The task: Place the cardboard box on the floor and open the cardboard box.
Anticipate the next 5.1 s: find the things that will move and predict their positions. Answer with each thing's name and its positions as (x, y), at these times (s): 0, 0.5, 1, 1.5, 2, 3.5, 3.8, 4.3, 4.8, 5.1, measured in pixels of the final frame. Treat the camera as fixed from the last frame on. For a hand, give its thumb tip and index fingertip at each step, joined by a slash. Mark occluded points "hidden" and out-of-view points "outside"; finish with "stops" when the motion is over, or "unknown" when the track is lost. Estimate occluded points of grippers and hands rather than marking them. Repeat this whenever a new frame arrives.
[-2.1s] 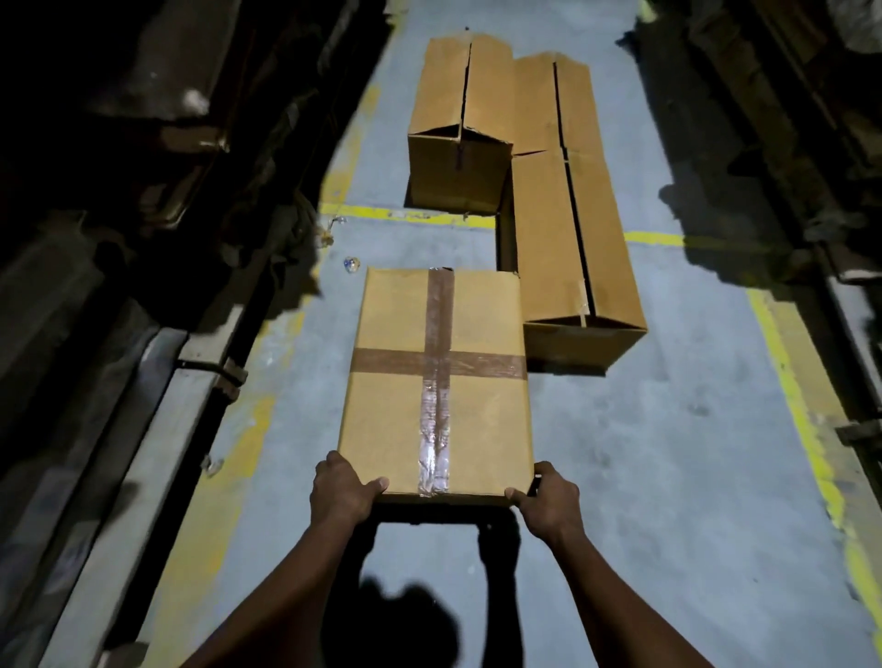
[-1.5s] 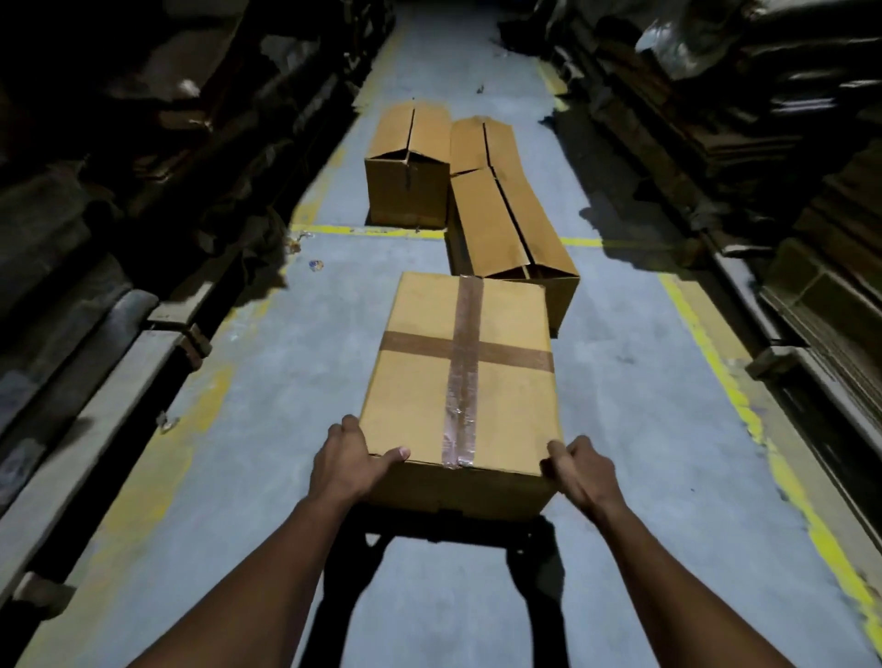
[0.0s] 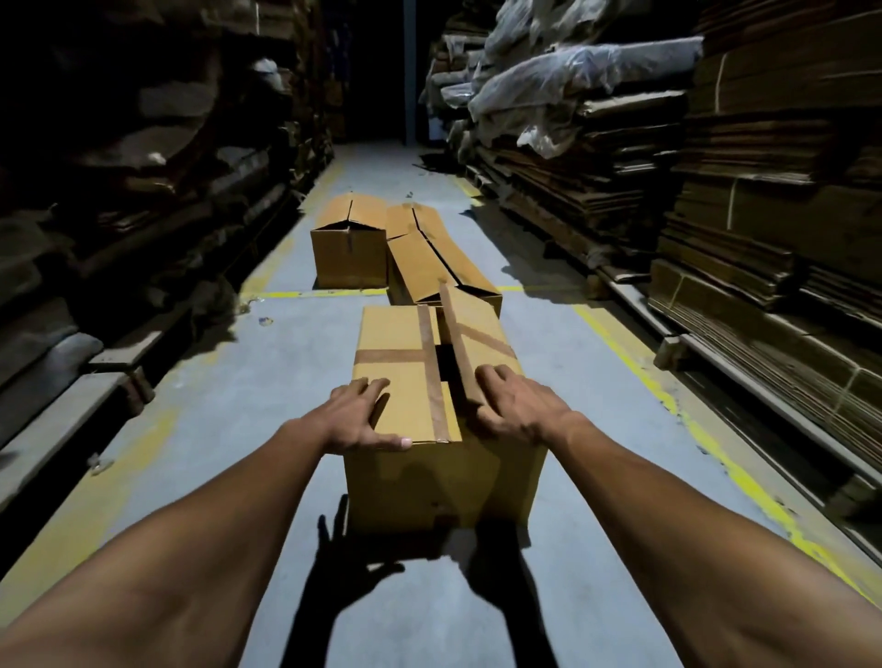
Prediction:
taped brown cardboard box: (438, 420) (445, 415) (430, 412) (433, 413) (425, 419) (439, 418) (437, 425) (429, 446) (428, 456) (429, 434)
left hand: (410, 443)/(387, 381) (457, 435)/(443, 418) (301, 351)/(300, 330) (349, 374)/(323, 388) (385, 452)/(374, 451) (420, 354)/(421, 301) (410, 353)/(420, 322) (380, 435)/(374, 409) (328, 434)/(331, 434) (329, 330)/(313, 330)
right hand: (477, 409)/(483, 378) (559, 407)/(547, 385) (475, 396)/(504, 377) (554, 327)/(524, 384) (481, 475)/(472, 448) (522, 391)/(507, 349) (527, 395)/(503, 352) (450, 448)/(466, 433) (378, 510)/(382, 506) (384, 425)/(394, 419)

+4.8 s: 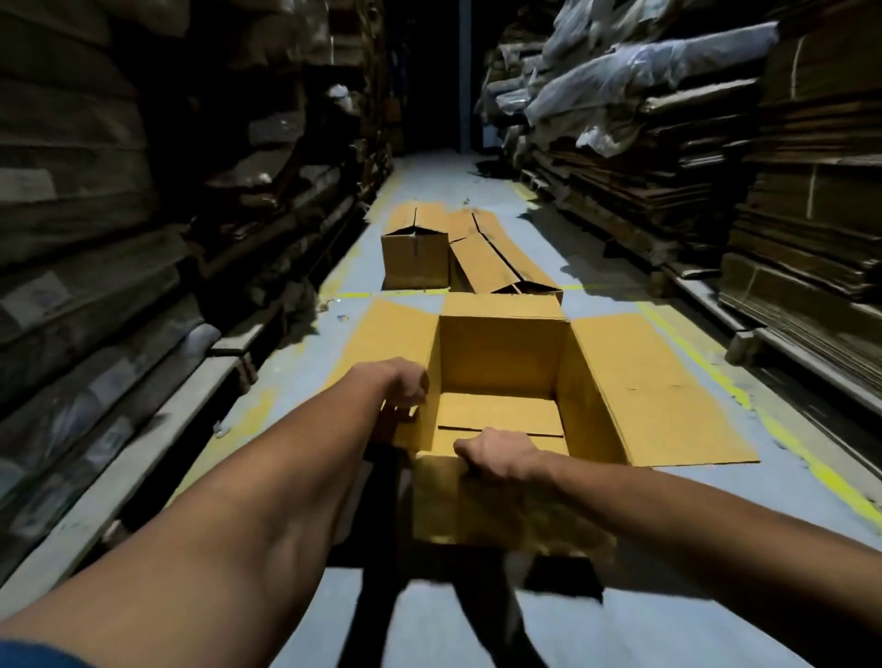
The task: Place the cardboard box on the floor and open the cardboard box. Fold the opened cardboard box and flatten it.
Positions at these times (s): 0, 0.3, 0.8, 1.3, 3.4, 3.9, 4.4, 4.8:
taped brown cardboard box: (503, 420) (506, 398) (469, 336) (443, 319) (484, 354) (464, 342) (468, 353) (499, 399)
left hand: (416, 400)/(417, 401) (420, 310)/(404, 311) (402, 225)/(385, 193) (541, 246)/(548, 212) (468, 406)/(480, 428) (453, 409)/(472, 429) (449, 416)/(466, 438) (459, 461)/(482, 491)
right hand: (461, 462)/(463, 461) (467, 389)/(476, 384) (474, 229)/(491, 254) (595, 283)/(575, 312) unknown

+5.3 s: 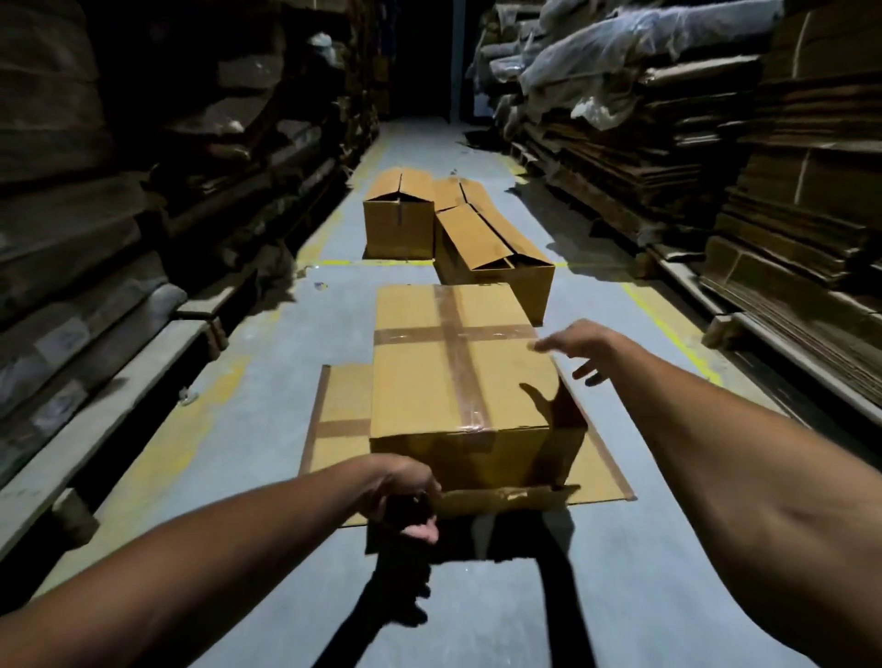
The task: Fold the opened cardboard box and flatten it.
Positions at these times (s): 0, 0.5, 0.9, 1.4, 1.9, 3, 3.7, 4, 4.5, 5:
taped brown cardboard box: (469, 399) (465, 414) (462, 414) (463, 419) (462, 414) (461, 418) stops
left hand: (436, 495)/(434, 523) (453, 388)/(433, 359) (481, 381)/(449, 344) (484, 384)/(463, 348) (465, 380)/(475, 384) (470, 383)/(471, 374) (465, 384)/(464, 369) stops
right hand: (531, 346)/(561, 346) (521, 411)/(545, 391) (476, 386)/(503, 355) (488, 385)/(505, 345) (473, 386)/(475, 380) (474, 410)/(471, 406) (518, 448)/(479, 442) (538, 450)/(505, 452) (466, 452)/(468, 413) (463, 446)/(459, 433)

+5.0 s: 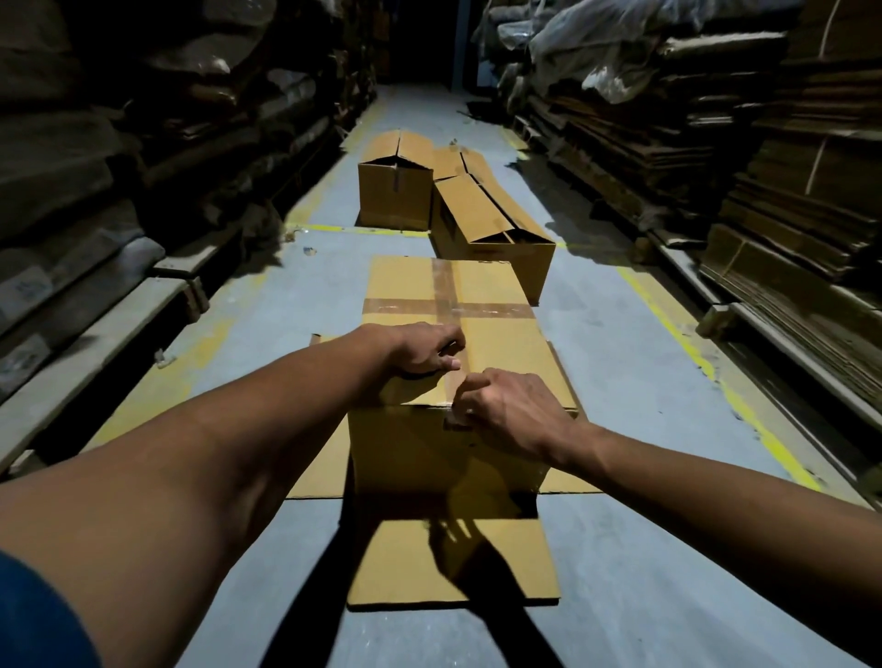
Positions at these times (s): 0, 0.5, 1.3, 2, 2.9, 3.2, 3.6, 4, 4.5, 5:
taped brown cardboard box: (455, 402) (456, 402) (457, 401) (459, 452) (452, 420) (452, 420) (454, 417) (458, 415) (457, 410) (459, 408)
left hand: (459, 363)/(460, 345) (475, 372)/(460, 345) (472, 343)/(467, 335) (480, 348)/(436, 328) (472, 331)/(432, 308) (472, 326)/(439, 315) (468, 327)/(433, 305) (464, 334)/(433, 312) (463, 297)/(431, 286) (456, 284)/(438, 291)
right hand: (457, 424)/(453, 410) (486, 357)/(486, 340) (487, 365)/(491, 341) (477, 360)/(499, 321) (465, 315)/(476, 293) (464, 311)/(474, 293) (464, 304)/(466, 301) (466, 299)/(465, 293) (461, 280)/(463, 285) (473, 279)/(467, 281)

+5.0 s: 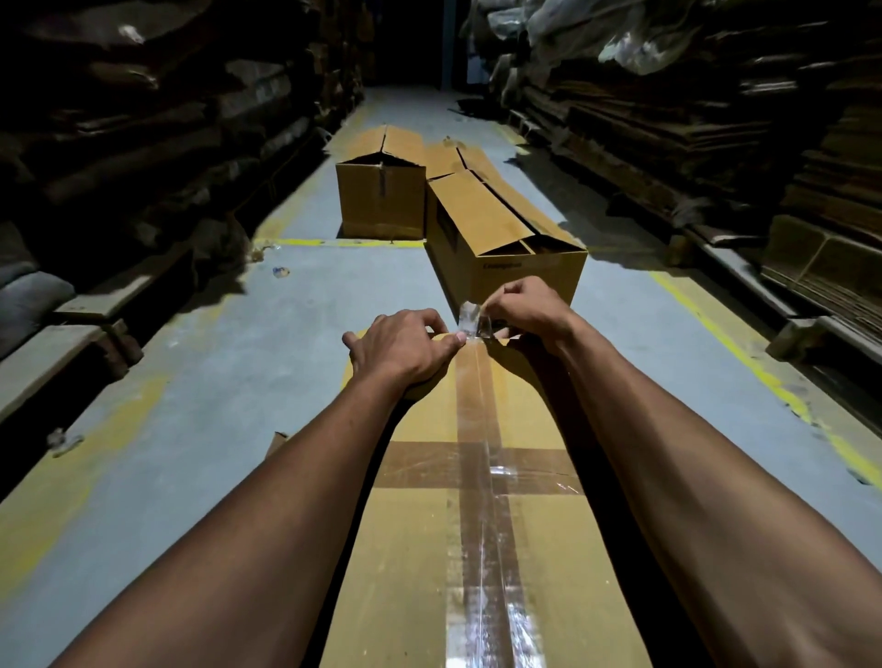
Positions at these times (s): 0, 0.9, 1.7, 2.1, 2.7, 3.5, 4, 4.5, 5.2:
taped brown cardboard box: (482, 521) (484, 517) (485, 517) (482, 519) (486, 518) (482, 518) (483, 550) (485, 618) (490, 623)
left hand: (468, 328)/(441, 336) (464, 322)/(443, 331) (459, 315)/(439, 336) (470, 323)/(443, 334) (470, 333)/(460, 328) (459, 326)/(441, 336) (498, 405)/(420, 329) (524, 462)/(405, 383) (532, 481)/(440, 438)
right hand: (491, 316)/(483, 320) (481, 319)/(482, 333) (485, 316)/(484, 320) (497, 312)/(490, 315) (493, 302)/(477, 295) (484, 335)/(486, 327) (497, 370)/(522, 331) (494, 463)/(545, 388) (513, 491)/(562, 414)

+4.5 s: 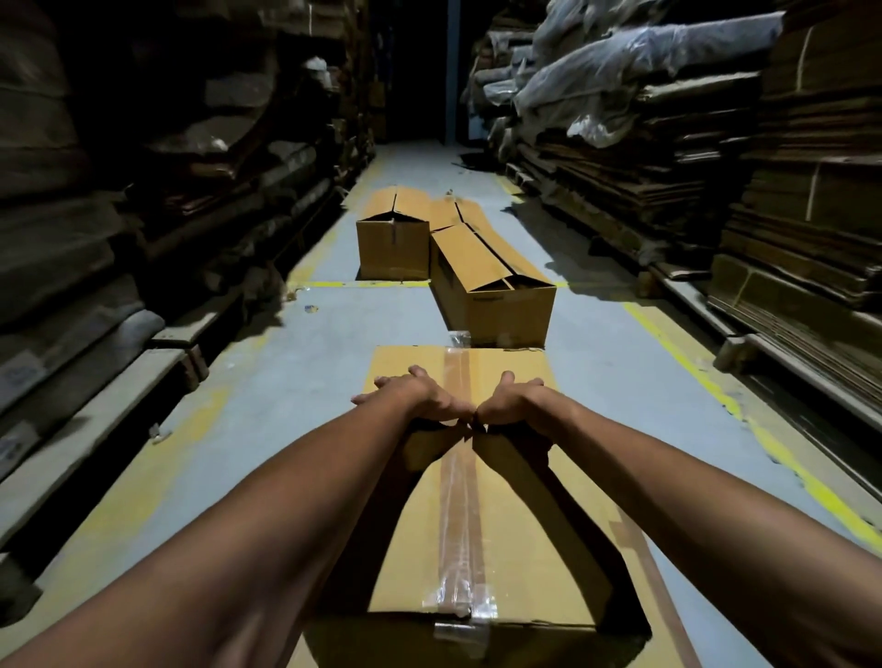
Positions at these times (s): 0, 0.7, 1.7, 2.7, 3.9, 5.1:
taped brown cardboard box: (464, 523) (466, 523) (463, 513) (475, 484) (476, 476) (531, 460)
left hand: (485, 416)/(412, 376) (491, 429)/(435, 410) (395, 350)/(391, 367) (373, 346)/(341, 287) (440, 371)/(428, 343) (525, 350)/(518, 343)
right hand: (469, 423)/(506, 379) (480, 437)/(516, 393) (470, 430)/(486, 420) (493, 458)/(534, 447) (527, 376)/(610, 372) (543, 318)/(606, 336)

